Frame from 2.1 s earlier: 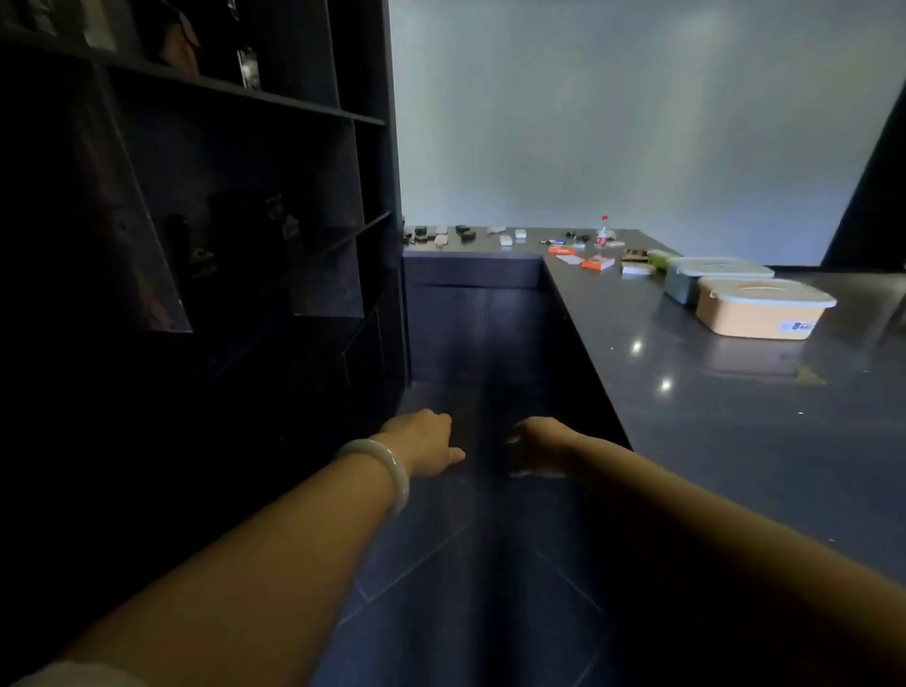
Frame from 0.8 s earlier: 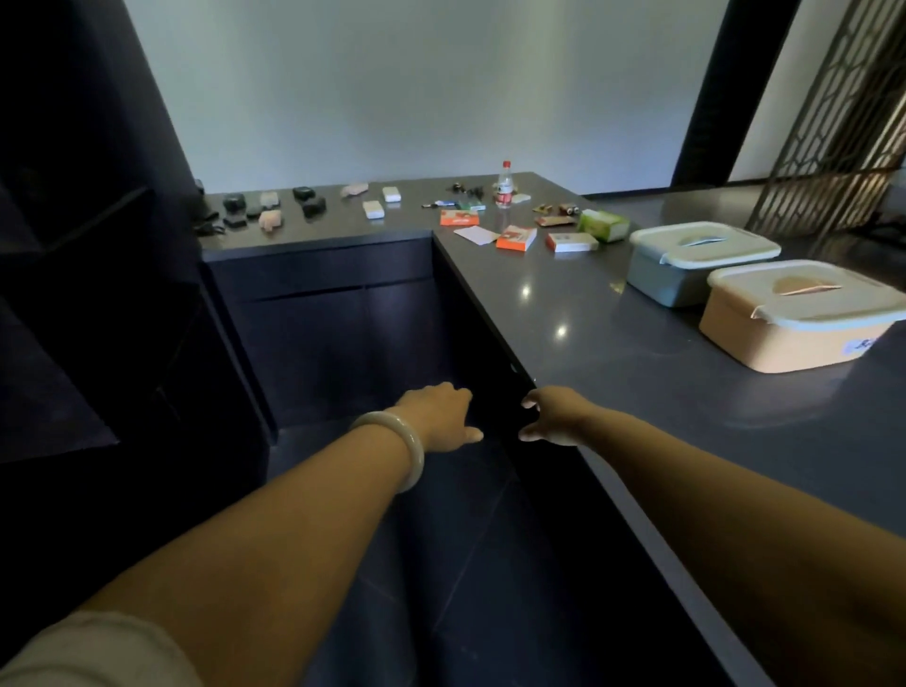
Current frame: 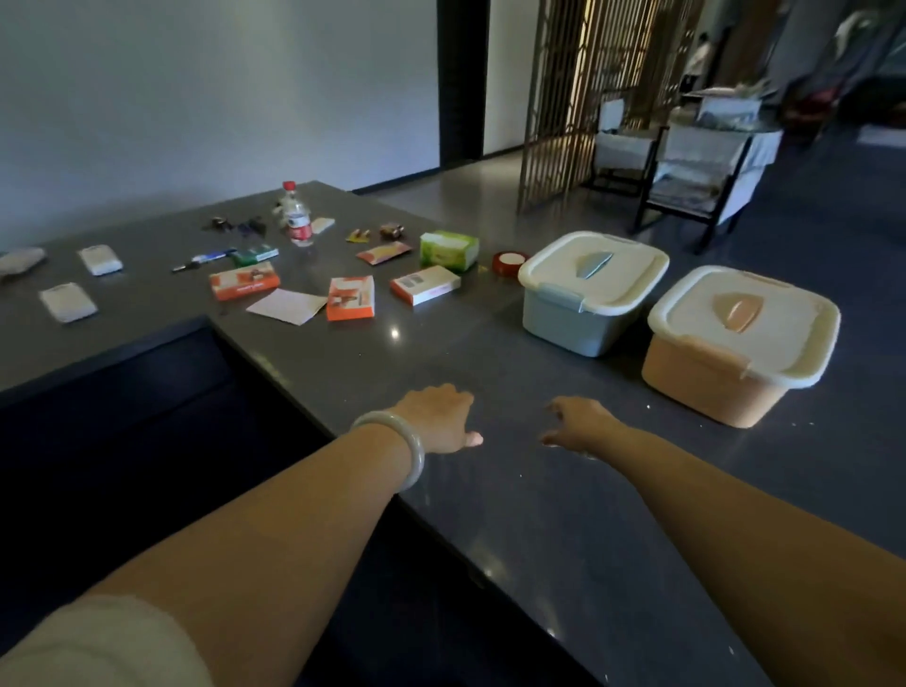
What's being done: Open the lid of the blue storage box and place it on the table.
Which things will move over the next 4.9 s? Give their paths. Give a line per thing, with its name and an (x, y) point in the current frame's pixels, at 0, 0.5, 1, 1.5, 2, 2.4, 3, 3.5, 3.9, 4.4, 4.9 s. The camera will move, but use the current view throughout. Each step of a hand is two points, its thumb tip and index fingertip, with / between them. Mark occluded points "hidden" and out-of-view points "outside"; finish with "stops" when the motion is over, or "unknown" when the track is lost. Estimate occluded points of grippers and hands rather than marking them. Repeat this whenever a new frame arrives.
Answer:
blue storage box: (578, 320) (578, 320) (563, 317) (566, 331) (542, 341) (505, 360) (389, 384) (342, 386) (315, 370) stops
cream lid with blue handle: (595, 269) (595, 269) (593, 269) (599, 281) (574, 289) (539, 303) (440, 324) (396, 325) stops
left hand: (482, 433)/(466, 400) (509, 321)/(500, 305) (532, 257)/(515, 262) (553, 251)/(549, 244) (523, 260)/(519, 255) (487, 273)/(485, 268) (390, 290)/(397, 283) (350, 297)/(356, 282) (350, 311)/(371, 293) (355, 313)/(375, 296) (357, 314)/(378, 297)
right hand: (538, 439)/(547, 407) (578, 335)/(595, 333) (607, 293)/(634, 307) (628, 278)/(656, 281) (614, 289)/(638, 289) (579, 306)/(609, 303) (464, 333)/(501, 330) (419, 335)/(458, 328) (305, 361)/(337, 336) (319, 367)/(330, 343) (314, 364)/(326, 338)

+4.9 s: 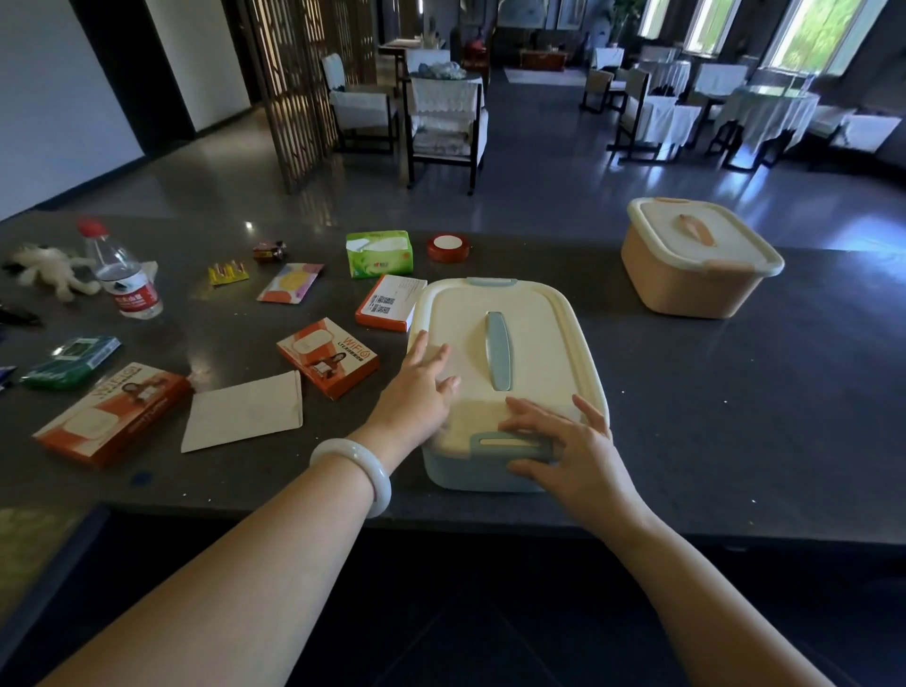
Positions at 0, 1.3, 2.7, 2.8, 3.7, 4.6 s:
cream lid with blue handle: (503, 360) (503, 360) (503, 360) (503, 360) (501, 366) (679, 320)
left hand: (455, 372)/(449, 340) (456, 373)/(447, 339) (486, 313)/(468, 288) (487, 313)/(468, 287) (447, 327)/(416, 288) (609, 295)/(564, 265)
right hand: (504, 463)/(499, 421) (497, 479)/(519, 443) (490, 282)/(489, 293) (484, 274)/(494, 296) (557, 352)/(583, 327) (746, 322)/(744, 320)

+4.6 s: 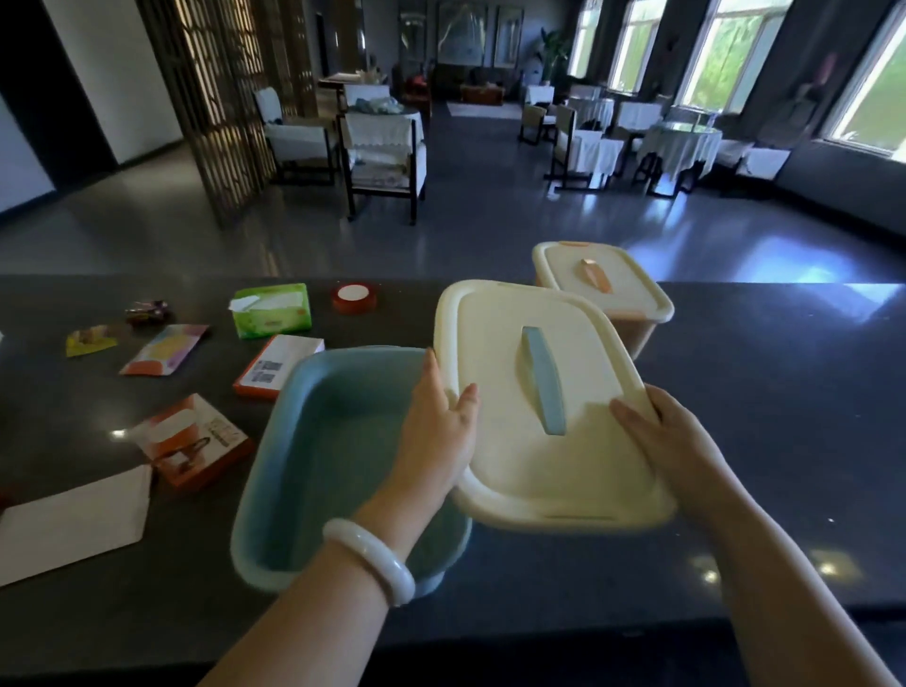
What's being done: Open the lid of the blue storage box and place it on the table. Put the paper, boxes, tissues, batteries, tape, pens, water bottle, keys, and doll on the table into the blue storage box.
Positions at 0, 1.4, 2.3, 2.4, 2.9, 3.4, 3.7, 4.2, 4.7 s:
blue storage box: (347, 460) (347, 460) (385, 482) (385, 485) (382, 492) stops
cream lid with blue handle: (546, 399) (570, 478) stops
left hand: (471, 376)/(429, 341) (533, 439)/(517, 430) (256, 440)/(260, 418) (257, 442)/(261, 421) (186, 448)/(195, 436) (75, 520)/(55, 477) (69, 550)/(85, 476) (66, 546)/(77, 477) (40, 510)/(53, 489)
right hand: (615, 397)/(617, 390) (550, 419)/(551, 408) (429, 455)/(447, 419) (426, 455)/(449, 419) (319, 364)/(337, 335) (150, 458)/(194, 420) (148, 474)/(207, 404) (147, 479)/(205, 401) (150, 472)/(218, 395)

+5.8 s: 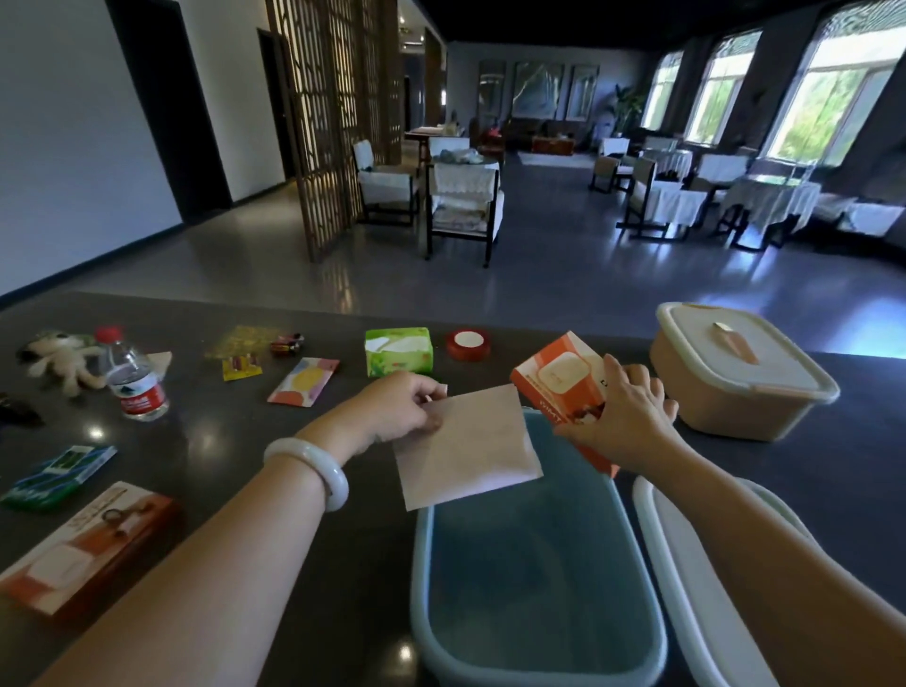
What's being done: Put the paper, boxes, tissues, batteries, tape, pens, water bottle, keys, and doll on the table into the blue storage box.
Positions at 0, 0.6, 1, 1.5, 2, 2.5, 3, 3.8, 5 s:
white paper: (469, 446) (536, 506) (534, 503) (536, 510) (534, 513) (536, 511) (526, 524) (526, 524) hidden
orange WiFi box: (571, 394) (572, 410) (561, 402) (560, 403) (560, 404) (561, 407) (562, 400) (502, 483) (506, 507)
left hand: (442, 425)/(452, 410) (510, 487)/(520, 473) (513, 478)/(517, 467) (506, 498)/(515, 478) (507, 490)/(500, 470) (524, 516)/(509, 478) (502, 450)/(513, 426) (434, 434)/(435, 413) (435, 433)/(433, 410)
right hand: (550, 419)/(608, 350) (558, 435)/(599, 366) (550, 426)/(587, 360) (550, 425)/(585, 359) (549, 426)/(583, 362) (551, 427)/(585, 366) (549, 420)/(584, 358) (505, 523)/(498, 439) (522, 559)/(502, 465)

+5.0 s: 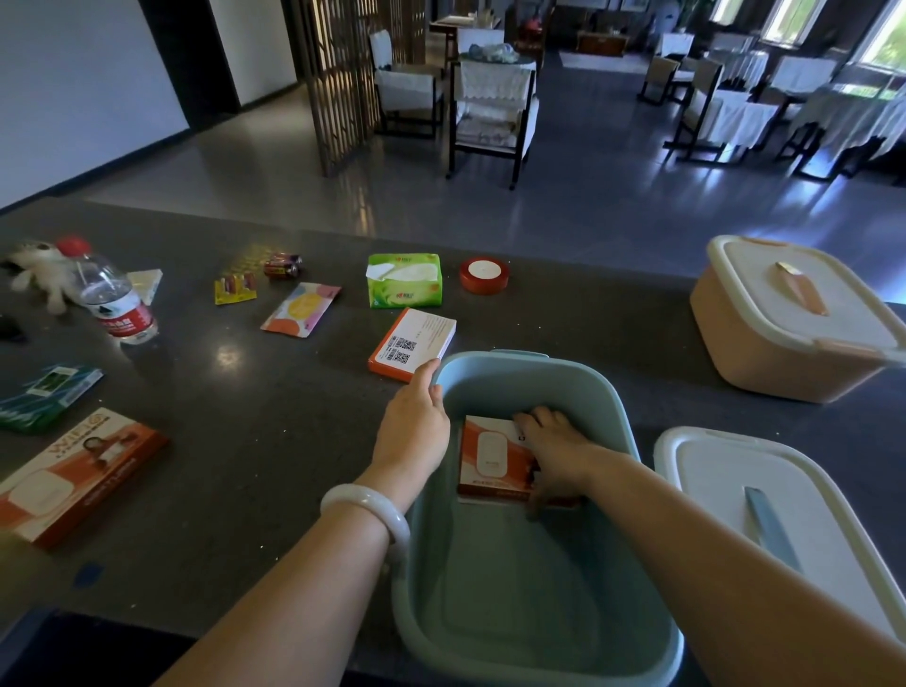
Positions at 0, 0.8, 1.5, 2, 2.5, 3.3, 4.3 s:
orange WiFi box: (510, 459) (519, 441) stops
orange WiFi box: (76, 473) (76, 473) (76, 473) (76, 473) (76, 473) (76, 468) (173, 378)
white and orange box with QR codes: (413, 344) (413, 344) (413, 344) (413, 341) (420, 345) (275, 389) (307, 325)
left hand: (434, 378)/(434, 351) (439, 374)/(441, 356) (322, 349)/(326, 364) (314, 334)/(295, 317) (330, 362)/(311, 332) (167, 438)/(124, 390) (228, 398)/(188, 339)
right hand: (523, 514)/(510, 412) (506, 435)/(510, 375) (398, 334)/(396, 320) (364, 336)/(447, 318) (376, 345)/(455, 327) (237, 411)/(302, 344) (276, 355)/(337, 283)

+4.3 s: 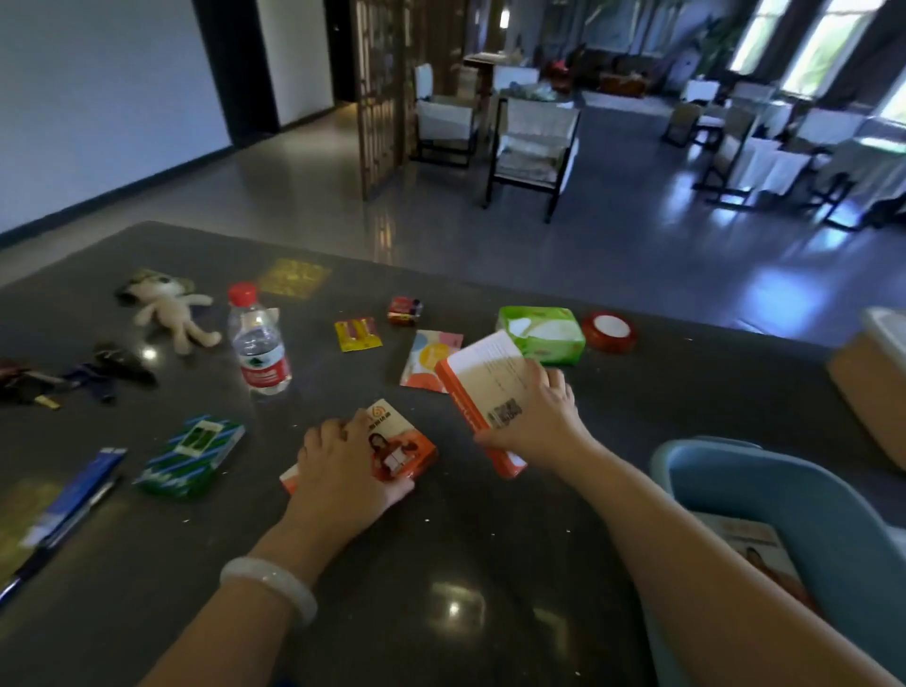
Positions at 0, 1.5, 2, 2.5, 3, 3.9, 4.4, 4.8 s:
orange WiFi box: (362, 453) (827, 582) (844, 591) outside stops
white and orange box with QR codes: (491, 397) (876, 481) (872, 482) (880, 481) (780, 523) (760, 541) stops
left hand: (414, 477)/(360, 403) (796, 598)/(764, 498) (788, 600)/(763, 499) (754, 506)/(754, 428) (663, 466)/(663, 475) (653, 460)/(633, 467) (660, 464)/(648, 481) (661, 463)/(640, 475)
right hand: (474, 434)/(527, 353) (848, 496)/(904, 425) (845, 502)/(898, 425) (849, 501)/(904, 418) (795, 585)/(754, 454) (772, 601)/(719, 464) (707, 590)/(673, 504) (712, 598)/(678, 504)

